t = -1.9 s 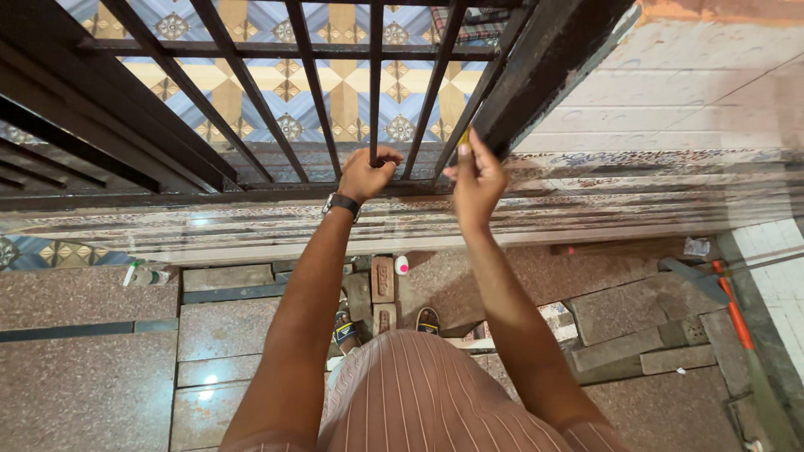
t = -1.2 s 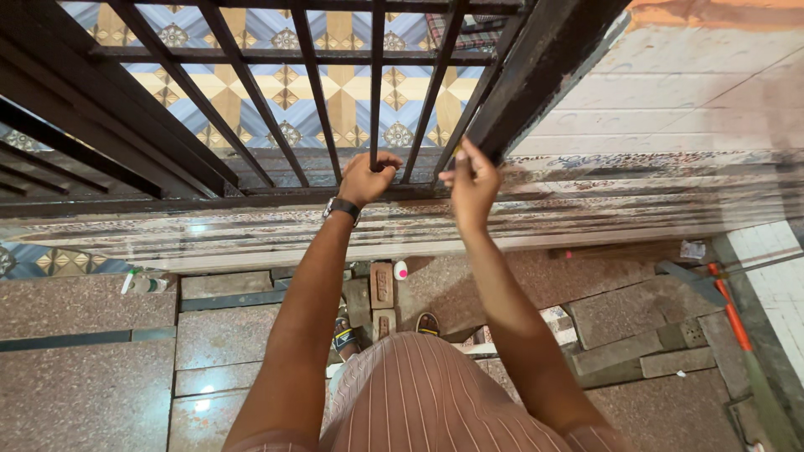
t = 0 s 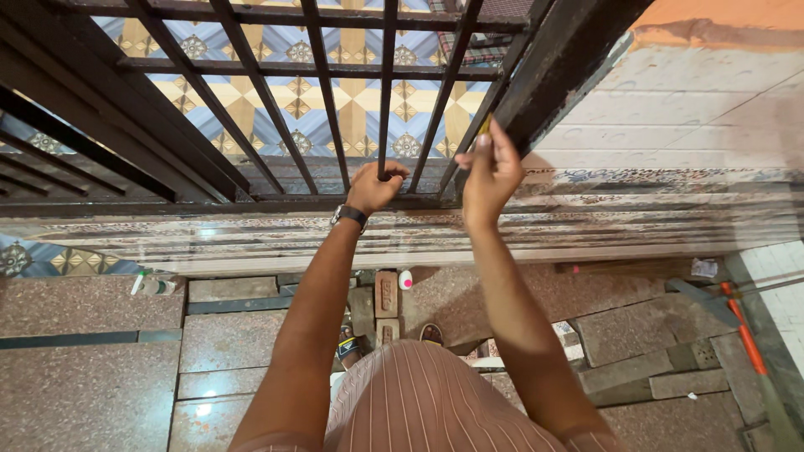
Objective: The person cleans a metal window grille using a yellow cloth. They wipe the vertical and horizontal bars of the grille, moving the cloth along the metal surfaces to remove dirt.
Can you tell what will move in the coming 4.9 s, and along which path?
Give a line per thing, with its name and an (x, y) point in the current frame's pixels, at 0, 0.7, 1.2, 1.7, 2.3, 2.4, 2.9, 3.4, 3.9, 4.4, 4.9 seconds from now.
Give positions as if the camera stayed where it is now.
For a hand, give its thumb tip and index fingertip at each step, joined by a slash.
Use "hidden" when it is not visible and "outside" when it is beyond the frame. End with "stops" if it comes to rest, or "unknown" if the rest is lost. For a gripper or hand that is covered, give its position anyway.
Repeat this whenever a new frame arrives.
small yellow cloth: (485, 127) (485, 124) (501, 97) (529, 47) (552, 14) (537, 37) (515, 75) (498, 104) (458, 171) (444, 193) (445, 193)
right hand: (482, 136)/(487, 119) (482, 128)/(485, 111) (498, 106)/(498, 91) (521, 60)/(533, 32) (543, 33)/(558, 3) (527, 55)/(546, 21) (558, 11)/outside (488, 116)/(496, 96) (460, 177)/(460, 163) (447, 195)/(448, 182) (444, 195)/(447, 185)

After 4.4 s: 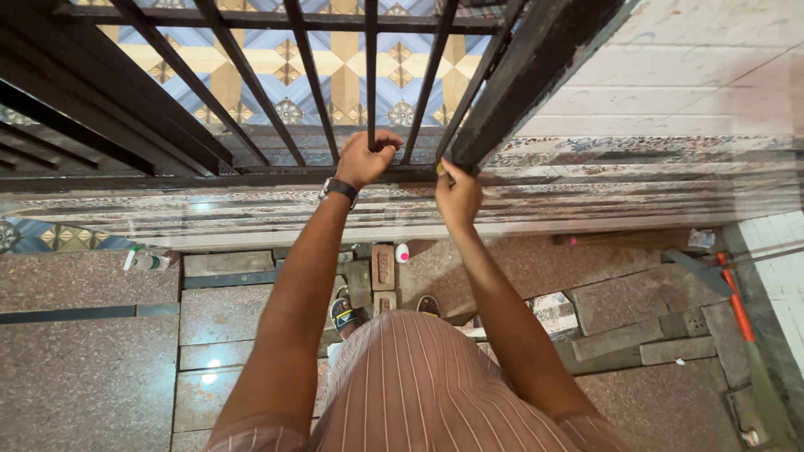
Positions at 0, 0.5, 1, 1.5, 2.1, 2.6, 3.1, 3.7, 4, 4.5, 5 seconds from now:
small yellow cloth: (440, 167) (440, 167) (441, 168) (427, 196) hidden hidden (410, 177) (427, 164) (427, 151) hidden hidden
left hand: (392, 147)/(398, 141) (392, 147)/(400, 141) (394, 148)/(401, 141) (391, 154)/(374, 123) (394, 236)/(397, 241) (378, 218)/(387, 220) (416, 178)/(409, 174) (428, 169)/(430, 164) (423, 158)/(428, 160) (423, 160)/(415, 153) (427, 162)/(413, 154)
right hand: (442, 169)/(444, 156) (439, 169)/(442, 159) (442, 165)/(443, 157) (436, 203)/(430, 199) (412, 282)/(404, 283) (431, 317)/(429, 322) (539, 147)/(556, 123) (528, 87)/(584, 64) unknown

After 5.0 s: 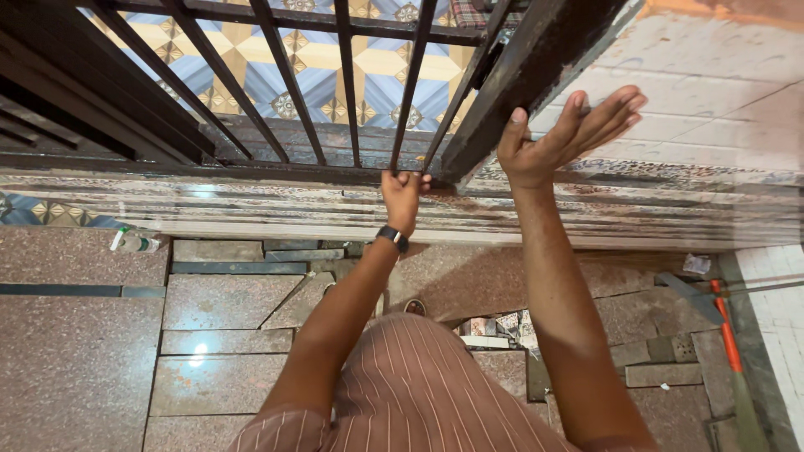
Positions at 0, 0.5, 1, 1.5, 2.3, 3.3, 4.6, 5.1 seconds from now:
small yellow cloth: hidden hidden hidden (414, 161) (428, 159) (429, 155) (443, 122) (456, 100)
left hand: (418, 172)/(405, 163) (418, 173)/(404, 156) (418, 170)/(415, 171) (418, 172)/(417, 164) (427, 167)/(428, 152) (429, 161)/(430, 143) (443, 141)/(444, 120) (450, 124)/(453, 96)

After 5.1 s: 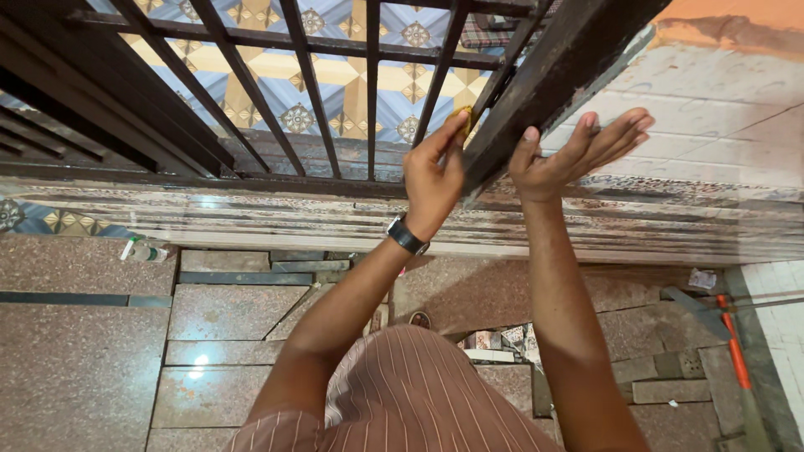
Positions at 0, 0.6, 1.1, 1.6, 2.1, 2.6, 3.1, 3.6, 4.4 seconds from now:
small yellow cloth: (464, 118) (472, 99) (455, 125) (461, 125) (474, 103) (487, 87) (460, 132) (481, 94) (499, 102)
left hand: (457, 140)/(460, 114) (468, 123)/(472, 98) (460, 140)/(464, 118) (460, 144)/(460, 114) (473, 122)/(469, 103) (480, 99)/(476, 79) (460, 145)/(456, 128) (478, 113)/(475, 94) (483, 119)/(488, 101)

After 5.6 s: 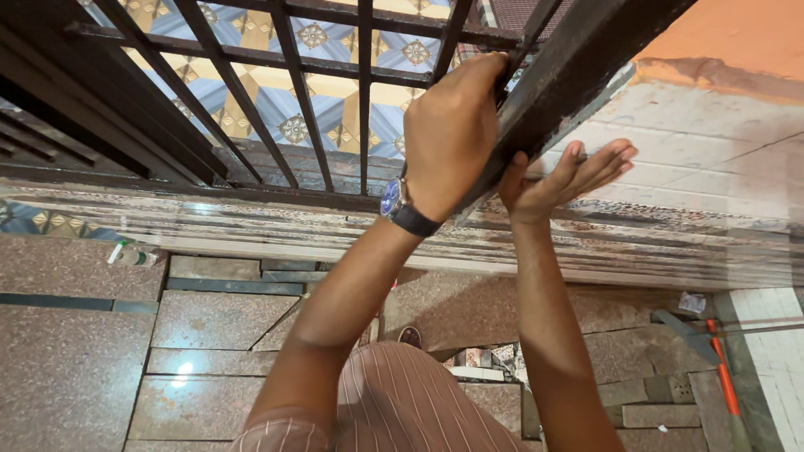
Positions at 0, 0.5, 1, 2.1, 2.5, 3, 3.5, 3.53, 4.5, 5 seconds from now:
small yellow cloth: (505, 56) (498, 71) hidden (510, 65) (505, 79) (507, 66) (510, 69) (510, 68) (507, 74) (549, 5)
left hand: (485, 78)/(501, 58) (488, 88)/(497, 71) (487, 83)/(496, 68) (492, 74)/(496, 69) (490, 98)/(492, 100) (488, 85)/(493, 87) (491, 88)/(495, 92) (492, 88)/(496, 92) (494, 94)/(493, 96) (528, 20)/(540, 10)

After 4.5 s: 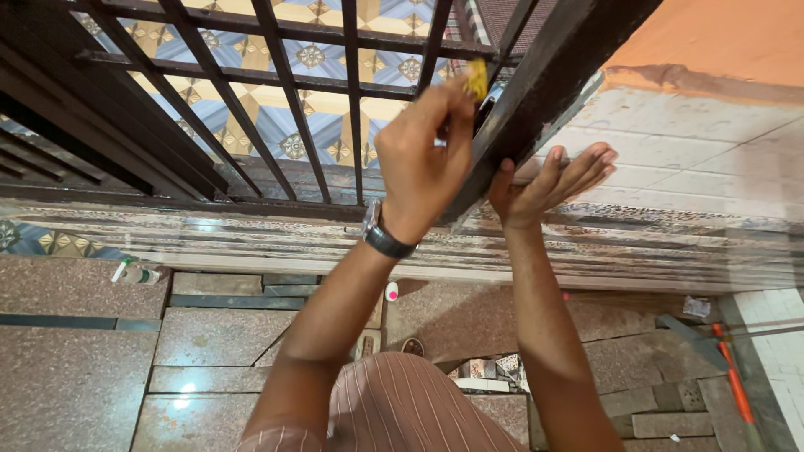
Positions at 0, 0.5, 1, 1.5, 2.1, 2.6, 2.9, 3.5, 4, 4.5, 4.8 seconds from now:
small yellow cloth: (476, 79) (510, 12) (486, 43) (473, 23) (459, 40) (464, 55) (478, 46) (444, 82) (436, 96) (456, 92) (441, 98)
left hand: (465, 99)/(464, 101) (492, 27)/(502, 17) (460, 76)/(484, 63) (480, 65)/(483, 61) (456, 94)/(464, 73) (453, 100)/(451, 91) (486, 95)/(485, 87) (447, 129)/(452, 115) (436, 138)/(445, 118) (459, 136)/(459, 128) (442, 143)/(441, 134)

